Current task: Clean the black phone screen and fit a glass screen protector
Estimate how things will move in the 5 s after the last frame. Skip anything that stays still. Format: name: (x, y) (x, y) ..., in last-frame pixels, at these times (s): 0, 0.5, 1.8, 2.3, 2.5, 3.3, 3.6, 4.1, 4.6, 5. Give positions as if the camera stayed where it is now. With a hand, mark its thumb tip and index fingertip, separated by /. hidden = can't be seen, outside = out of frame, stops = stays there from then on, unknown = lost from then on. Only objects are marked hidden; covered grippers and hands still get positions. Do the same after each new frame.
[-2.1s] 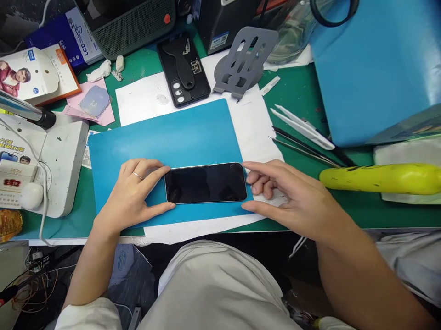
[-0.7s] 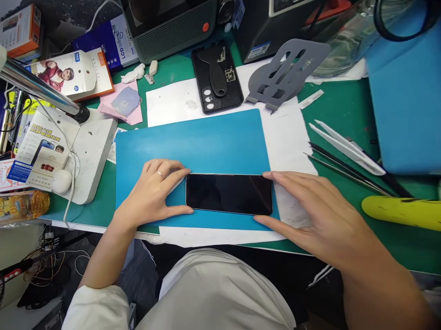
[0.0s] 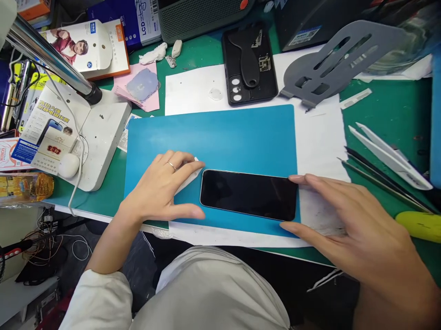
white cleaning wipe: (189, 177) (196, 176) (208, 188) (215, 188) (232, 192) (249, 194) (240, 189) (237, 184) (287, 194) (288, 184)
left hand: (210, 214)/(206, 167) (188, 178)/(197, 178) (215, 220)/(220, 193) (218, 221)/(224, 193) (229, 223)/(237, 196) (238, 215)/(252, 197) (232, 211)/(246, 193) (228, 209)/(241, 188) (280, 227)/(289, 197) (300, 227)/(305, 192)
right hand: (277, 212)/(307, 176) (281, 214)/(313, 173) (292, 223)/(320, 171) (291, 223)/(317, 171) (288, 222)/(315, 170) (293, 225)/(319, 168) (295, 227)/(314, 169) (291, 224)/(316, 168) (293, 217)/(320, 169) (338, 214)/(329, 189)

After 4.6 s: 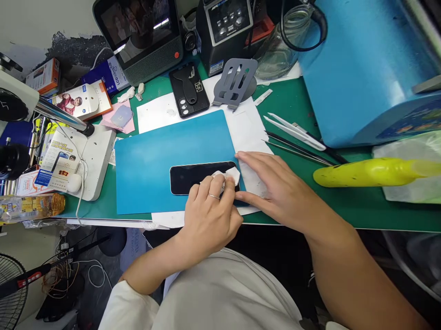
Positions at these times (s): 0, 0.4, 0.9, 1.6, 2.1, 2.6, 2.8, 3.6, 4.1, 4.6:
white cleaning wipe: (229, 176) (228, 169) (225, 163) (204, 163) (183, 165) (172, 178) (176, 184) (216, 180) (231, 169) (214, 159)
left hand: (229, 202)/(232, 178) (243, 199)/(240, 172) (246, 199)/(238, 169) (219, 194)/(217, 168) (194, 196)/(192, 172) (186, 209)/(184, 186) (189, 216)/(187, 191) (234, 210)/(235, 188) (252, 200)/(250, 176) (230, 196)/(227, 168)
right hand: (233, 192)/(233, 153) (254, 182)/(233, 165) (223, 229)/(229, 165) (182, 211)/(193, 161) (155, 215)/(167, 167) (145, 231)/(157, 180) (148, 242)/(162, 188) (200, 230)/(210, 181) (215, 211)/(226, 169) (189, 200)/(203, 164)

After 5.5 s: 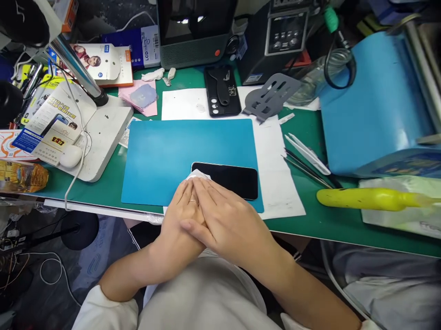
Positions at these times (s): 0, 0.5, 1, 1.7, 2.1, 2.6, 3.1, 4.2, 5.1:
white cleaning wipe: (198, 175) (221, 171) (224, 177) (202, 168) (208, 162) (231, 169) (212, 170) (240, 180) (182, 165)
left hand: (213, 208)/(212, 185) (244, 208)/(228, 178) (220, 203)/(225, 187) (209, 197)/(205, 179) (214, 191)/(210, 172) (246, 205)/(237, 179) (225, 211)/(218, 179) (250, 212)/(243, 188) (179, 174)/(184, 170)

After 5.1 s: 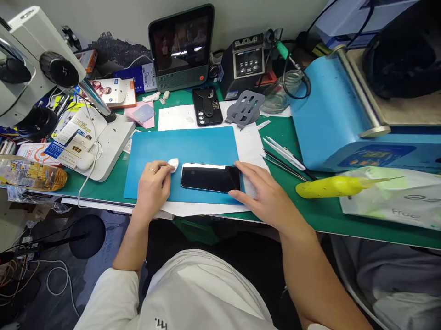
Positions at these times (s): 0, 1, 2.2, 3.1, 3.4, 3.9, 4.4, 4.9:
left hand: (170, 172)/(175, 170) (188, 185)/(189, 163) (193, 186)/(192, 162) stops
right hand: (230, 190)/(232, 162) (227, 186)/(232, 167) (220, 189)/(236, 177) (219, 188)/(235, 176) (223, 190)/(236, 178) (222, 189)/(237, 176) (222, 190)/(235, 175) (217, 187)/(233, 172)

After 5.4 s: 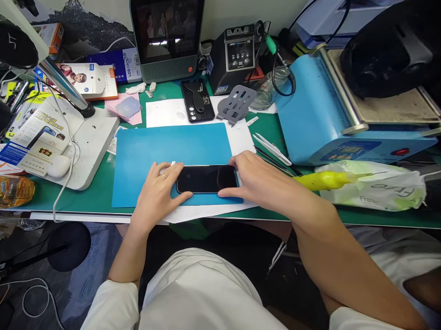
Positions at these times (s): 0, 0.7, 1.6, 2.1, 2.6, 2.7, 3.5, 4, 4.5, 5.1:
glass screen protector: (207, 179) (207, 179) (207, 180) (207, 179) (207, 179) (207, 179) (206, 178) (208, 177) (204, 152) (202, 145)
left hand: (189, 191)/(187, 165) (189, 191)/(185, 166) (189, 192)/(185, 167) (189, 192)/(186, 167) (189, 192)/(186, 167) (189, 192)/(187, 166) (188, 192)/(185, 165) (189, 192)/(186, 163) (183, 183)/(172, 151) (169, 175)/(168, 173)
right hand: (214, 188)/(227, 171) (214, 189)/(228, 171) (214, 191)/(229, 171) (213, 189)/(229, 169) (213, 188)/(229, 170) (213, 189)/(228, 170) (214, 189)/(226, 169) (221, 188)/(223, 157) (221, 160)/(224, 136) (227, 123)/(223, 154)

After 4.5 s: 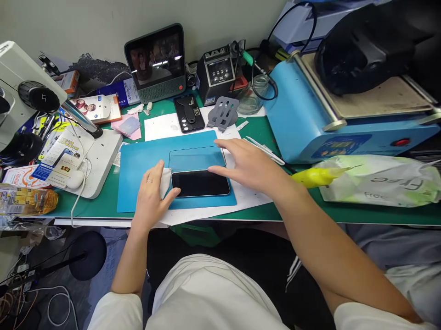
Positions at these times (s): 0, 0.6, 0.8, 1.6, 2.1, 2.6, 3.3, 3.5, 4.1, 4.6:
white cleaning wipe: (165, 181) (165, 178) (164, 177) (160, 177) (165, 173) (191, 183) (186, 184) (205, 184) (217, 172) (215, 171)
glass screen protector: (197, 159) (195, 153) (194, 150) (197, 154) stops
left hand: (177, 188)/(166, 161) (166, 182)/(166, 180) (165, 182)/(166, 184) (154, 177)/(158, 170) (161, 179)/(174, 168) (184, 195)/(194, 184) (193, 212)/(192, 187) (218, 224)/(211, 187) (259, 226)/(232, 179) (262, 236)/(233, 181)
right hand: (210, 166)/(213, 144) (212, 133)/(215, 159) (211, 130)/(216, 159) (225, 172)/(226, 166) (234, 182)/(229, 170) (238, 181)/(230, 168) (239, 184)/(228, 169) (238, 185)/(227, 169) (237, 180)/(224, 168) (217, 207)/(220, 172)

